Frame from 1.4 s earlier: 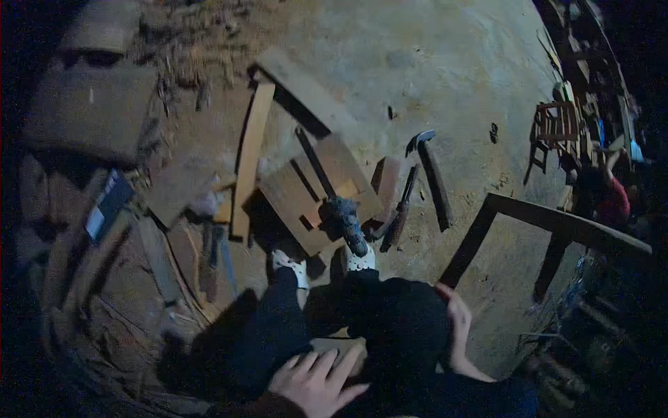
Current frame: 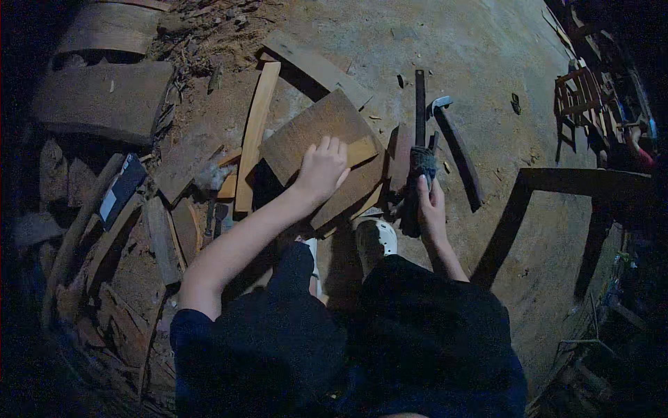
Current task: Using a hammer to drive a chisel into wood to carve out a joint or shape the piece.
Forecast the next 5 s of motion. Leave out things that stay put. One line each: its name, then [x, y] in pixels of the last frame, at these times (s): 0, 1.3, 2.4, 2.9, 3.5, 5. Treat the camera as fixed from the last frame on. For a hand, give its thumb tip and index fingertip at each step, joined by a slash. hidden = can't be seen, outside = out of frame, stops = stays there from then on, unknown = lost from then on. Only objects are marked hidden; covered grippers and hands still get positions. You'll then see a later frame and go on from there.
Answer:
hand saw with cloth-wrapped handle: [422, 157] [411, 141] [422, 141] [414, 164] [406, 170] [424, 187]
small yellowish wood slat: [347, 157] [364, 140] [371, 139] [365, 145] [361, 149] [368, 137]
left hand: [346, 172]/[339, 154] [370, 152]/[368, 123] [375, 150]/[372, 120] [368, 162]/[365, 130] [357, 121]/[334, 99] [366, 126]/[357, 113]
right hand: [420, 178]/[414, 177] [409, 204]/[424, 180] [406, 187]/[427, 155] [392, 182]/[408, 171] [383, 187]/[399, 173] [400, 218]/[415, 199]

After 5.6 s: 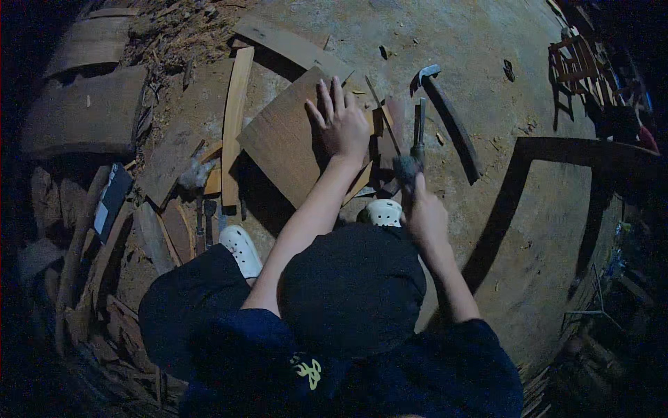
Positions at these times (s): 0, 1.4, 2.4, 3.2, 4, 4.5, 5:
hand saw with cloth-wrapped handle: [404, 164] [400, 160] [421, 152] [387, 169] [395, 171] [400, 167] [405, 144]
small yellowish wood slat: [355, 125] [356, 118] [373, 117] [358, 121] [351, 118] [355, 117] [369, 120]
left hand: [355, 107]/[347, 96] [350, 106]/[348, 96] [370, 103]/[363, 91] [346, 105]/[342, 86] [348, 101]/[349, 99] [347, 104]/[354, 99] [360, 103]/[367, 98]
right hand: [404, 206]/[419, 175] [401, 204]/[417, 170] [432, 186]/[440, 168] [387, 198]/[400, 187] [393, 203]/[408, 184] [399, 206]/[413, 181] [398, 181]/[417, 159]

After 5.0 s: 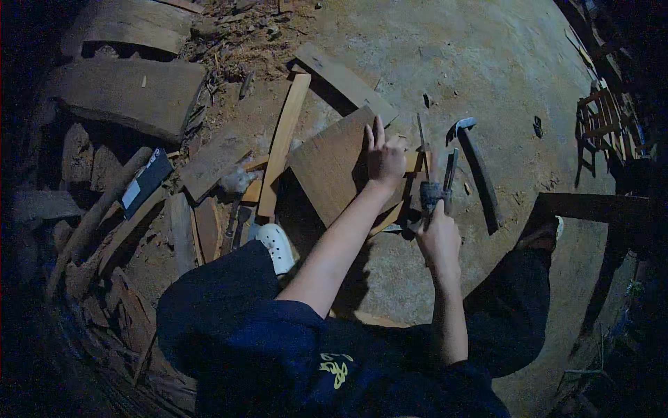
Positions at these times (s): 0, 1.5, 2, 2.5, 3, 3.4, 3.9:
hand saw with cloth-wrapped handle: [431, 189] [434, 204] [424, 205] [422, 202] [423, 185] [431, 197] [423, 191]
small yellowish wood slat: [402, 163] [393, 155] [396, 155] [396, 155] [398, 155] [402, 148] [400, 153]
right hand: [421, 222]/[440, 205] [430, 237]/[441, 232] [417, 238]/[430, 230] [415, 235]/[428, 228] [415, 214]/[428, 210] [423, 228]/[436, 223] [415, 220]/[429, 214]

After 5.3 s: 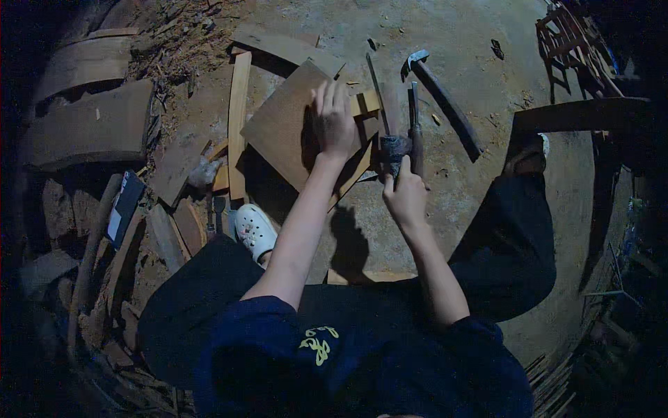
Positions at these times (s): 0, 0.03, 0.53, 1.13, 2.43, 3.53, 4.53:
hand saw with cloth-wrapped handle: [391, 144] [391, 144] [388, 147] [390, 142] [398, 132] [396, 129] [404, 146]
small yellowish wood slat: [351, 106] [351, 105] [353, 105] [354, 108] [367, 109] [367, 114] [368, 116]
left hand: [353, 99]/[350, 86] [350, 95]/[345, 81] [353, 91]/[342, 78] [354, 93]/[348, 90] [363, 92]/[354, 87] [368, 96]/[361, 93] [371, 97]/[361, 94]

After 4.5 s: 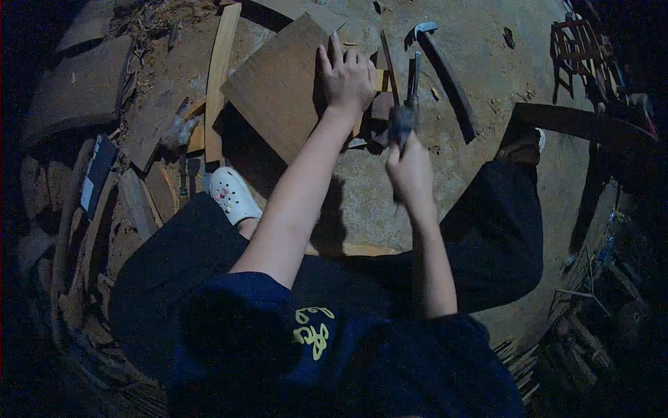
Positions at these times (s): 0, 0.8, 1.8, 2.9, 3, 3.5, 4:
hand saw with cloth-wrapped handle: [400, 117] [468, 124] [392, 118] [394, 130] [392, 113] [388, 133] [392, 107]
small yellowish wood slat: [364, 80] [365, 78] [364, 67] [358, 80] [360, 80] [354, 77] [360, 80]
left hand: [371, 61]/[360, 57] [374, 68]/[366, 53] [375, 72]/[368, 67] [354, 85]/[364, 72] stops
right hand: [391, 147]/[402, 143] [438, 149]/[439, 139] [383, 147]/[400, 136] [389, 161]/[403, 151] [388, 152]/[402, 142] [385, 166]/[400, 156] [386, 148]/[400, 140]

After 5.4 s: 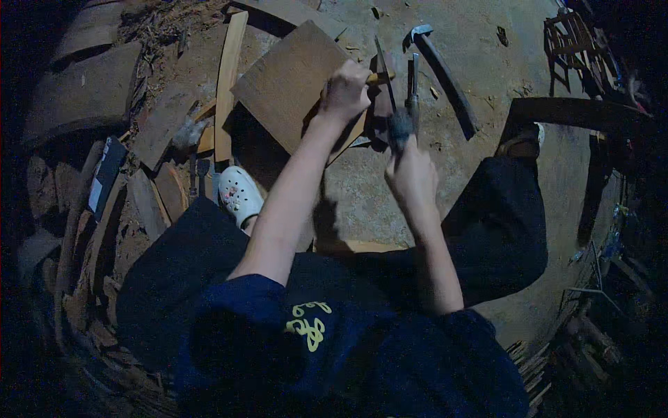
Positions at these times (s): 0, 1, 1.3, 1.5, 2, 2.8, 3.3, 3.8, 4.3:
hand saw with cloth-wrapped handle: [398, 121] [398, 100] [445, 111] [422, 117] [390, 125] [388, 125] [389, 120] [392, 114] [395, 116]
left hand: [361, 86]/[367, 78] [364, 84]/[371, 75] [363, 81]/[368, 64] [367, 86]/[368, 71] [360, 63]/[347, 43] [362, 64]/[354, 58] stops
right hand: [394, 156]/[407, 149] [398, 132]/[408, 127] [426, 138]/[432, 125] [411, 142]/[416, 129] [385, 155]/[399, 137] [382, 156]/[394, 141] [385, 149]/[398, 134] [385, 144]/[399, 132] [391, 146]/[405, 130]

